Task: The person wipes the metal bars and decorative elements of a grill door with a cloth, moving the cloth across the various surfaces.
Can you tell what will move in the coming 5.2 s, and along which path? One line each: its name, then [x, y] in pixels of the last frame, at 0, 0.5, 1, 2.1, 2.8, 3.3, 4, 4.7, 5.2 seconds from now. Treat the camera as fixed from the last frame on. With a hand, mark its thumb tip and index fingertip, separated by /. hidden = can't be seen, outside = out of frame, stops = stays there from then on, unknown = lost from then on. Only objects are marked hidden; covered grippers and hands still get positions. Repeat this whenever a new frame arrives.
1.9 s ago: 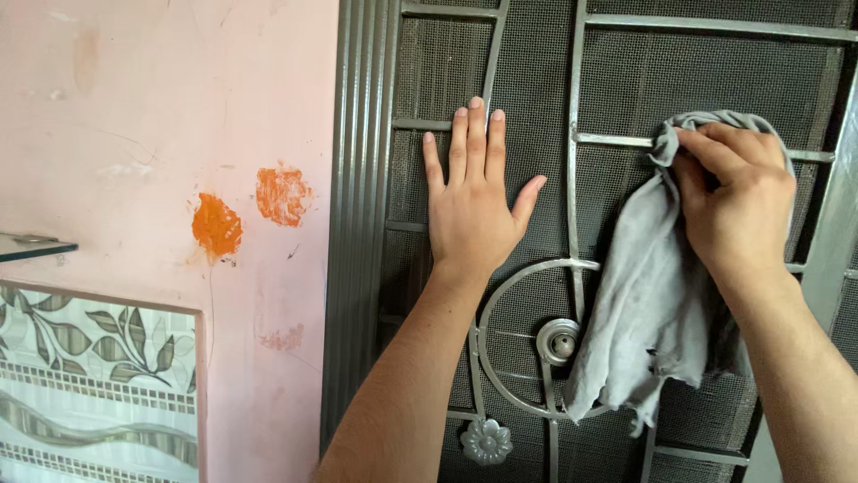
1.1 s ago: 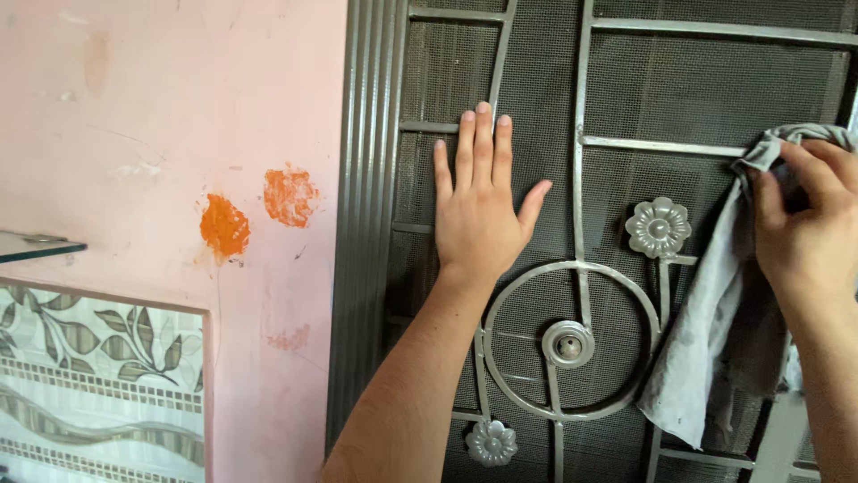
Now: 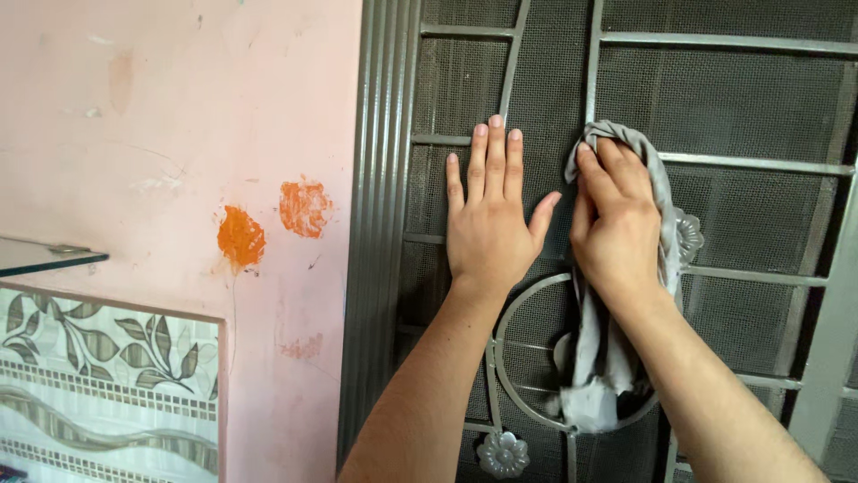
gray cleaning cloth: [595, 295] [628, 300] [619, 324] [608, 345] [605, 344] [633, 351] [603, 391] [558, 397] [549, 399]
left hand: [556, 192]/[510, 129] [556, 198]/[513, 134] [547, 242]/[511, 181] [536, 290]/[494, 228] [533, 292]/[492, 228] [535, 302]/[503, 241] [536, 314]/[506, 249] [516, 326]/[499, 252] [513, 323]/[498, 253]
right hand: [586, 180]/[584, 149] [606, 218]/[653, 151] [641, 254]/[667, 210] [634, 284]/[643, 233] [639, 263]/[671, 230] [654, 273]/[650, 228] [617, 296]/[612, 278] [566, 303]/[556, 281] [559, 318]/[540, 289]

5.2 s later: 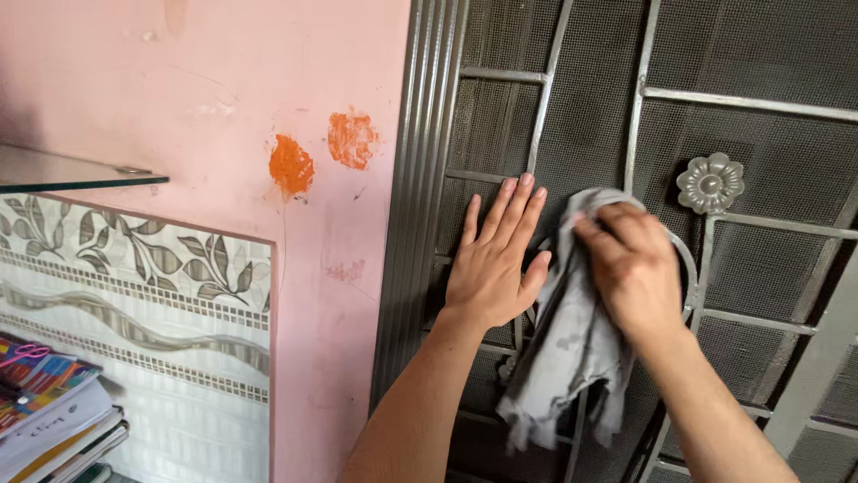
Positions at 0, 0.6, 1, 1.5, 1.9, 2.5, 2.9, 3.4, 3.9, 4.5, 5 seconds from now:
gray cleaning cloth: [574, 322] [611, 324] [593, 355] [570, 385] [559, 384] [507, 346] [483, 345] [438, 324] [439, 353] [467, 360] [433, 358]
left hand: [545, 254]/[537, 188] [547, 251]/[539, 190] [555, 254]/[538, 192] [558, 254]/[539, 191] [551, 266]/[538, 200] [494, 318]/[496, 257] [464, 293]/[473, 258] [436, 271]/[434, 220] stops
right hand: [590, 252]/[575, 223] [677, 258]/[673, 247] [639, 274]/[643, 248] [599, 313]/[621, 280] [575, 296]/[574, 273] [531, 258]/[528, 236] [503, 259]/[495, 233] [451, 255]/[444, 218] [447, 276]/[441, 253] [486, 280]/[481, 259] [456, 279]/[449, 256]

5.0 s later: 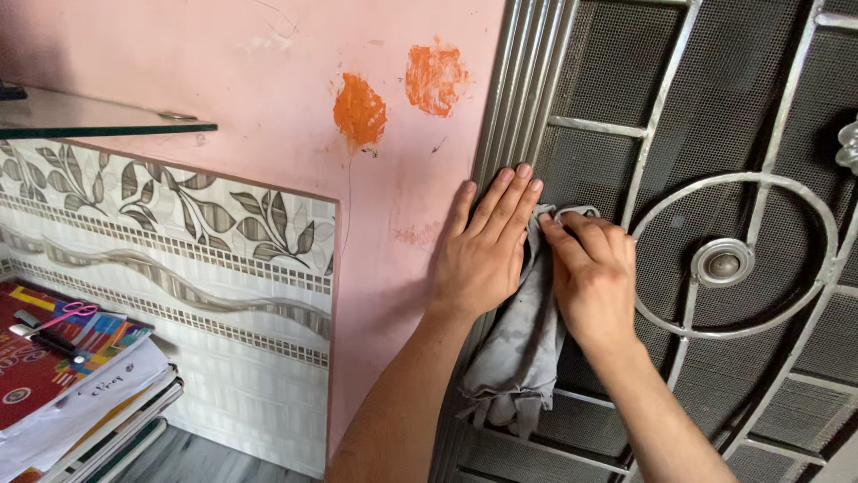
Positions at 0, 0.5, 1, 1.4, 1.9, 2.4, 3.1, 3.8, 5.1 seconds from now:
gray cleaning cloth: [527, 333] [545, 338] [543, 306] [529, 319] [523, 320] [538, 302] [526, 344] [592, 283] [664, 298]
right hand: [553, 245]/[548, 219] [555, 218]/[592, 171] [536, 186]/[540, 138] [538, 213]/[542, 165] [526, 227]/[542, 182] [549, 203]/[583, 153] [545, 246]/[545, 212] [642, 181]/[640, 170] [729, 194]/[716, 170]

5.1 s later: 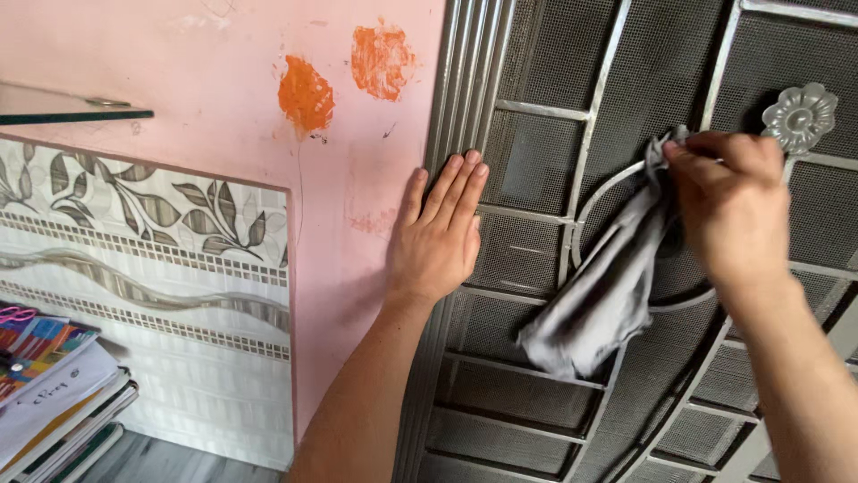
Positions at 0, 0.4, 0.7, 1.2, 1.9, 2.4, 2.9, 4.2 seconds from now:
gray cleaning cloth: [610, 275] [590, 319] [596, 306] [622, 275] [711, 301] [634, 331] [636, 352] [572, 393]
left hand: [478, 219]/[481, 166] [487, 222]/[495, 167] [600, 226]/[592, 165] [600, 229]/[596, 170] [595, 225]/[600, 173] stops
right hand: [667, 174]/[654, 151] [621, 210]/[598, 184] [625, 216]/[607, 189] [690, 174]/[698, 166] [742, 185]/[750, 180] [659, 254]/[673, 225] [661, 251]/[663, 228] [617, 309]/[621, 291]

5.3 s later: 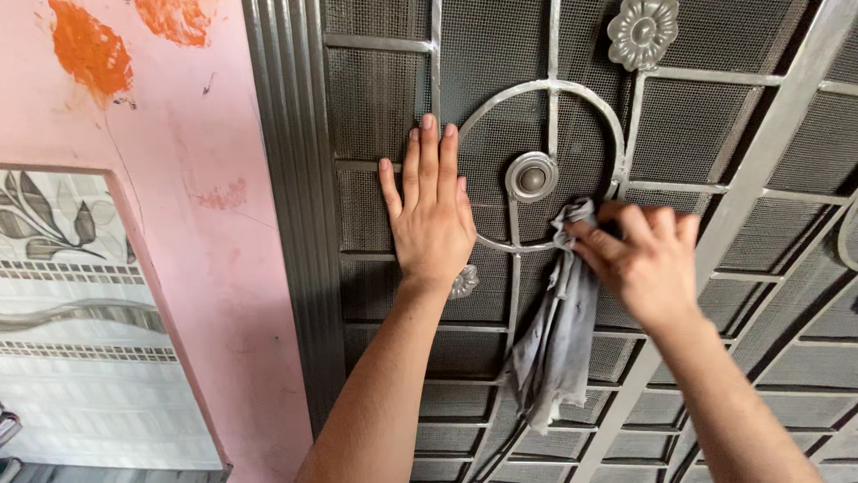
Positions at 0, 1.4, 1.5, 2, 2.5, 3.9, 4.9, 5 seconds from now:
gray cleaning cloth: [560, 319] [560, 226] [557, 226] [576, 254] [525, 268] [502, 258] [504, 304] [502, 296]
left hand: [464, 179]/[447, 129] [483, 194]/[464, 136] [483, 193]/[463, 137] [481, 190]/[463, 134] [481, 192]/[462, 134] [459, 193]/[453, 136] stops
right hand: [576, 244]/[572, 220] [576, 102]/[579, 84] [583, 107]/[587, 94] [594, 141]/[602, 128] [562, 151]/[570, 143] [557, 145]/[572, 148] [527, 198]/[540, 190] [524, 196]/[537, 181]

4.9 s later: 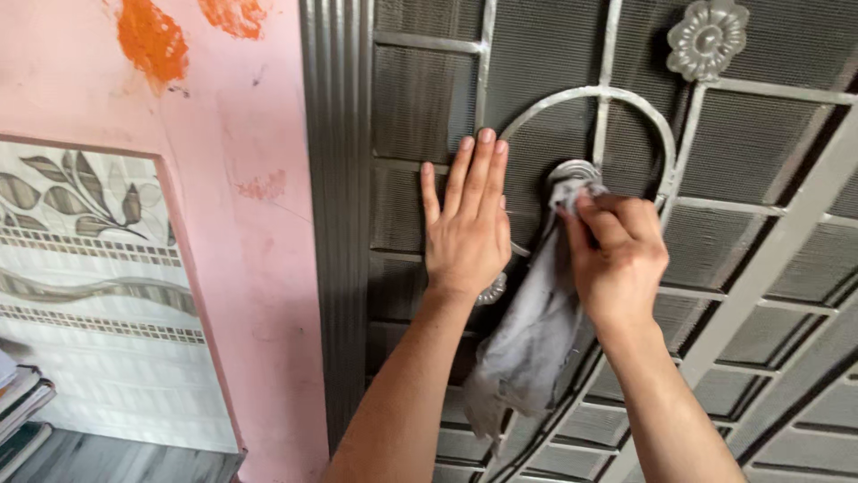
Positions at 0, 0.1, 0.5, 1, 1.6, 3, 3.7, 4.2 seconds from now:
gray cleaning cloth: [536, 315] [535, 307] [569, 308] [646, 337] [696, 350] [645, 341] [627, 389] [598, 379]
left hand: [499, 200]/[498, 144] [499, 200]/[496, 143] [501, 198]/[498, 141] [529, 200]/[510, 141] [628, 220]/[645, 167] [628, 221]/[648, 169] [631, 222]/[641, 170] [633, 277]/[629, 219]
right hand: [568, 208]/[583, 200] [566, 206]/[581, 191] [637, 198]/[648, 181] [712, 218]/[716, 198] [769, 225]/[791, 204] [666, 235]/[683, 239] [640, 292]/[656, 295] [638, 295]/[638, 294]

